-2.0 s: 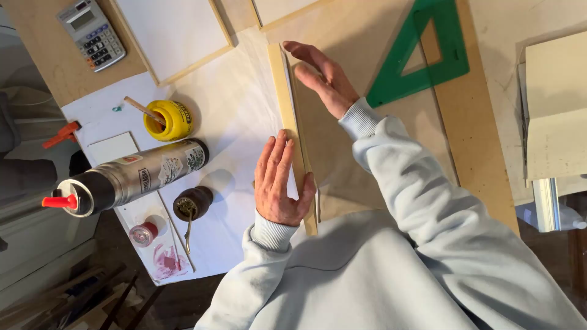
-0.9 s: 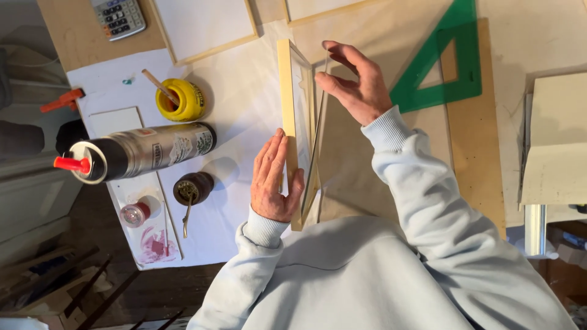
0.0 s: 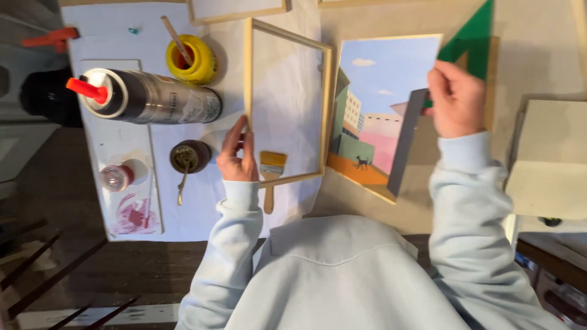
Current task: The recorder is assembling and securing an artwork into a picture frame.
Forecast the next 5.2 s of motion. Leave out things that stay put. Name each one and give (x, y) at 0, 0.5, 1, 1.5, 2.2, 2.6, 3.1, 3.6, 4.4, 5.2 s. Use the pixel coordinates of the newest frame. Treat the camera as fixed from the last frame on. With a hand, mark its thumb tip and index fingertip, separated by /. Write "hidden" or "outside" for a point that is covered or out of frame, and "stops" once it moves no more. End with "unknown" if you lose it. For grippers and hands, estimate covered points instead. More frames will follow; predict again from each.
light wooden picture frame with glass: (286, 103) (300, 89) (306, 82) (302, 84) stops
painting of a street with a black dog: (381, 115) (451, 119) (468, 128) (460, 131) (384, 97) (408, 109) (423, 128) (414, 135) (420, 135) (508, 145)
left hand: (251, 137)/(244, 119) (260, 113)/(257, 101) (282, 106)/(266, 92) (332, 140)/(330, 116) (390, 189)/(381, 143) (314, 150)/(289, 116) (323, 150)/(330, 131) (323, 146)/(340, 139) (330, 147)/(345, 138) (485, 192)/(481, 155)
right hand: (431, 76)/(429, 64) (557, 82)/(547, 67) (584, 99)/(574, 82) (568, 102)/(559, 84) (455, 115)/(456, 100) (503, 97)/(500, 80) (543, 96)/(532, 91) (529, 121)/(525, 104) (469, 229)/(456, 222) (507, 242)/(528, 213)

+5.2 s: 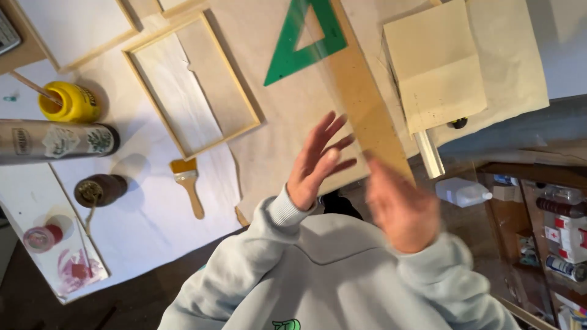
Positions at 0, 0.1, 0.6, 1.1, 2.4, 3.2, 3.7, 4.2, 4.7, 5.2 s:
painting of a street with a black dog: (338, 101) (329, 97) (347, 130) (345, 120) (341, 127) (344, 108) (350, 110) (351, 113) (358, 117) (349, 128)
left hand: (336, 152)/(331, 115) (323, 163)/(323, 153) (315, 176)/(314, 168) (306, 161)/(305, 146) (292, 169)/(291, 155) (296, 163)/(297, 148) (301, 161)/(302, 146) (301, 154)/(302, 142) (302, 146)/(306, 134) (301, 157)/(302, 141)
right hand: (371, 190)/(371, 159) (358, 186)/(348, 172) (418, 143)/(413, 129) (411, 137)/(407, 123) (406, 126)/(401, 114) (414, 125)/(411, 112) (418, 124)/(414, 113) (421, 124)/(417, 115) (423, 100)/(425, 99) (399, 114)/(387, 111)

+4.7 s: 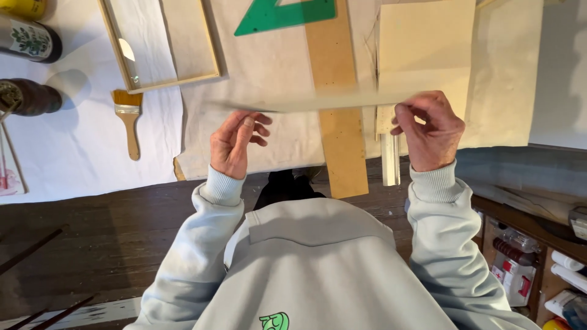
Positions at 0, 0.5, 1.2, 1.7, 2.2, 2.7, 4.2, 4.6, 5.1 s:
painting of a street with a black dog: (321, 103) (314, 115) (303, 80) (305, 79) (306, 73) (304, 74) (288, 54) (288, 54) hidden
creased cream paper sheet: (426, 66) (426, 66) (426, 66) (426, 66) (426, 66) (426, 66) (363, 117) (309, 79) (307, 71)
left hand: (250, 119)/(260, 106) (254, 132)/(261, 114) (273, 121)/(256, 98) (277, 122)/(252, 99) (280, 114)/(258, 93) (280, 114)/(260, 95) (289, 77)/(304, 74) (285, 71)/(269, 36) (339, 80)/(336, 47)
right hand: (399, 105)/(401, 103) (373, 115)/(362, 108) (348, 97)/(344, 89) (358, 126)/(361, 105) (358, 117)/(360, 96) (353, 114)/(357, 98) (414, 138)/(419, 126) (354, 121)/(359, 108) (352, 117)/(359, 103)

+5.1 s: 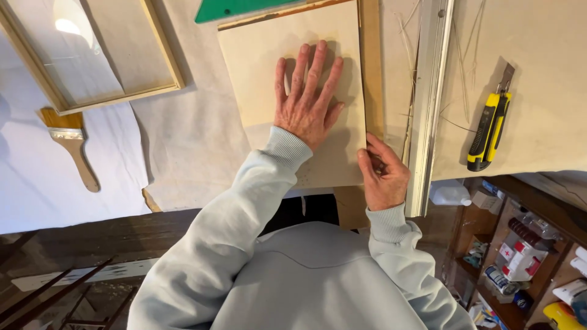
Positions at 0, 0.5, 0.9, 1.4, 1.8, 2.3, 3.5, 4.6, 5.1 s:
creased cream paper sheet: (298, 99) (292, 100) (283, 94) stops
long aluminium ruler: (429, 105) (429, 105) (421, 116) (422, 110) (357, 112) (346, 108) (340, 108) (336, 98) (333, 97)
left hand: (344, 102)/(341, 59) (348, 99)/(338, 58) (344, 101)/(338, 59) (344, 99)/(334, 56) (321, 98)/(331, 55) (351, 104)/(330, 55) (345, 101)/(318, 47) (349, 100)/(335, 51) (347, 98)/(332, 49)
right hand: (358, 155)/(369, 136) (369, 173)/(379, 156) (421, 202)/(429, 192) (419, 206)/(427, 195) (375, 216)/(384, 204) (360, 211)/(369, 199) (356, 217)/(366, 207) (352, 204)/(362, 193) (350, 203)/(359, 193)

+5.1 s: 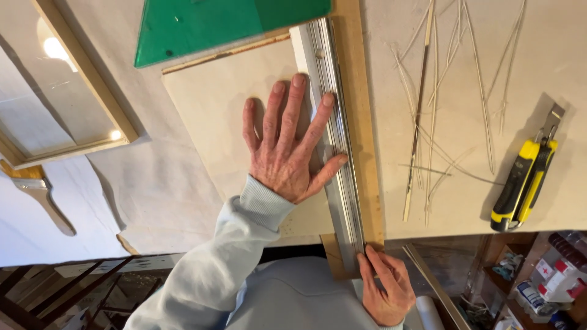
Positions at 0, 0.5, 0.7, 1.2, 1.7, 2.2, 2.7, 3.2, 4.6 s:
left hand: (351, 154)/(330, 96) (353, 155)/(332, 95) (354, 155)/(331, 96) (354, 150)/(328, 89) (349, 148)/(316, 86) (349, 144)/(321, 86) (351, 144)/(325, 88) (348, 149)/(323, 90) (351, 150)/(329, 89)

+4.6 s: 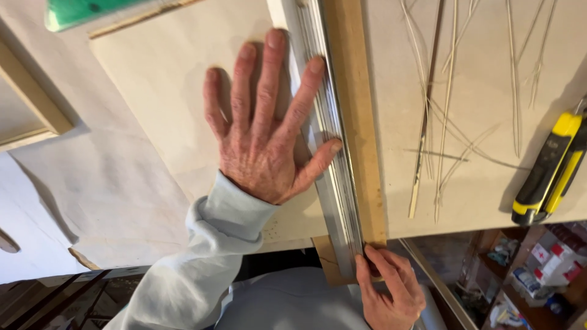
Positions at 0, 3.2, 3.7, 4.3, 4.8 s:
long aluminium ruler: (324, 128) (340, 125) (343, 124) (329, 152) (330, 127)
left hand: (347, 137)/(317, 59) (363, 137)/(340, 70) (365, 137)/(342, 71) (356, 144)/(330, 70) (353, 128)/(321, 49)

